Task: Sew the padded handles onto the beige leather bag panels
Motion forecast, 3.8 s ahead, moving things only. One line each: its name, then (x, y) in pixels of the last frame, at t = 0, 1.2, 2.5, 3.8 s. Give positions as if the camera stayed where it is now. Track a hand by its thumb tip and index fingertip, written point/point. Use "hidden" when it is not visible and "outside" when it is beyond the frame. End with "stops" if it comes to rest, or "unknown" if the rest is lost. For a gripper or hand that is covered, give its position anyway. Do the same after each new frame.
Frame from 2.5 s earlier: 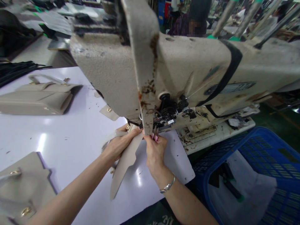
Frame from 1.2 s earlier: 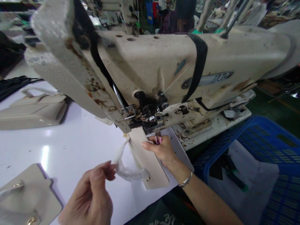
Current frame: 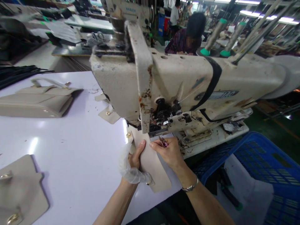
beige leather panel with wrapped handle: (148, 161) (144, 150) (128, 146) (131, 145)
pink thread snips: (163, 142) (158, 134) (155, 134) (150, 137)
left hand: (146, 138)/(141, 136) (143, 128)/(141, 125) unknown
right hand: (152, 144)/(153, 150) (149, 131)/(155, 142) (146, 133)/(146, 142) (139, 136)/(144, 145)

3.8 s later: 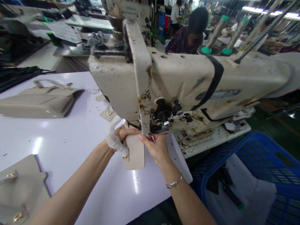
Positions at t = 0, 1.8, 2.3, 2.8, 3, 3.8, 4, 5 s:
beige leather panel with wrapped handle: (132, 145) (137, 143) (138, 143) (136, 144) (137, 143) (134, 139) (134, 137) (133, 135)
pink thread snips: (151, 137) (155, 136) (156, 136) (155, 142) (159, 138) (164, 132) (164, 133) (159, 144)
right hand: (140, 136)/(145, 145) (145, 134)/(153, 143) (145, 133)/(152, 143) (146, 141)/(145, 133) (150, 139)/(145, 132) (154, 137)/(160, 140) (153, 136)/(156, 139) (149, 142)/(148, 142)

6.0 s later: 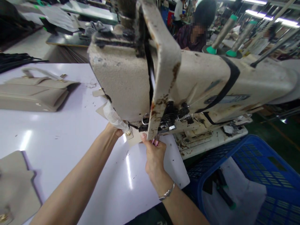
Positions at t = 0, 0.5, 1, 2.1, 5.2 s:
beige leather panel with wrapped handle: (125, 125) (125, 126) (123, 125) (124, 149) (106, 153)
pink thread snips: (156, 141) (150, 142) (149, 141) (156, 144) (151, 138)
right hand: (142, 135)/(143, 142) (141, 134)/(140, 143) (139, 133)/(141, 145) (147, 142)/(144, 144) (142, 131)/(135, 140)

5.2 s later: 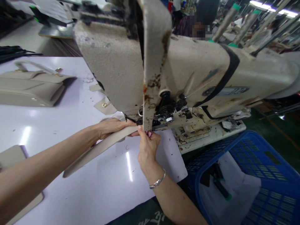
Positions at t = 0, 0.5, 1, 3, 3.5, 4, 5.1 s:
beige leather panel with wrapped handle: (104, 146) (113, 162) (135, 165) (141, 155) (120, 120) (101, 106) (101, 106)
beige leather panel with wrapped handle: (10, 162) (10, 162) (10, 162) (10, 162) (10, 162) outside (101, 134)
pink thread snips: (149, 133) (151, 134) (154, 133) hidden hidden hidden (152, 139)
right hand: (140, 126)/(134, 134) (141, 127)/(139, 136) (142, 128)/(148, 138) unknown

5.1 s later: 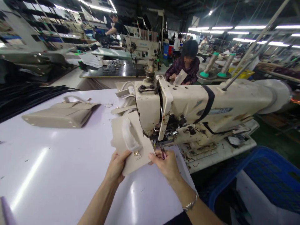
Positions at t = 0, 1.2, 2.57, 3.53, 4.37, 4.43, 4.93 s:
beige leather panel with wrapped handle: (124, 111) (124, 111) (124, 111) (124, 111) (130, 130) (130, 130) (127, 130)
beige leather panel with wrapped handle: (131, 142) (133, 130) (117, 135) (123, 162) (128, 163) stops
pink thread snips: (162, 153) (160, 151) (158, 150) (163, 148) (141, 151) (142, 150) (144, 147)
left hand: (135, 148)/(133, 143) (139, 131)/(137, 129) (134, 144)/(129, 142) unknown
right hand: (149, 154)/(149, 159) (150, 144)/(147, 156) (151, 143)/(151, 153) (156, 143)/(157, 155) (143, 142)/(134, 145) (145, 142)/(136, 144) (143, 140)/(141, 141)

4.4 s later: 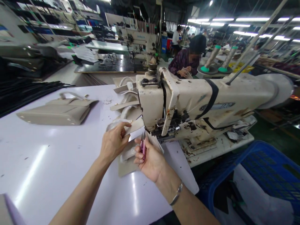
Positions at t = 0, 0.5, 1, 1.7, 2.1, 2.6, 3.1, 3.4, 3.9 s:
beige leather panel with wrapped handle: (130, 161) (130, 161) (135, 152) (139, 154) (139, 154) (139, 154) (139, 154) (139, 154) (140, 150)
pink thread snips: (143, 146) (145, 143) (160, 149) (166, 146) (169, 147) (170, 144) (170, 148) (167, 153) (170, 153)
right hand: (146, 139)/(137, 141) (144, 136)/(142, 137) (151, 146)/(152, 148) (158, 144)/(158, 148) (160, 145)/(159, 150) (158, 146)/(158, 149) (162, 148)/(161, 157) (159, 152)/(160, 161) (159, 152)/(161, 160)

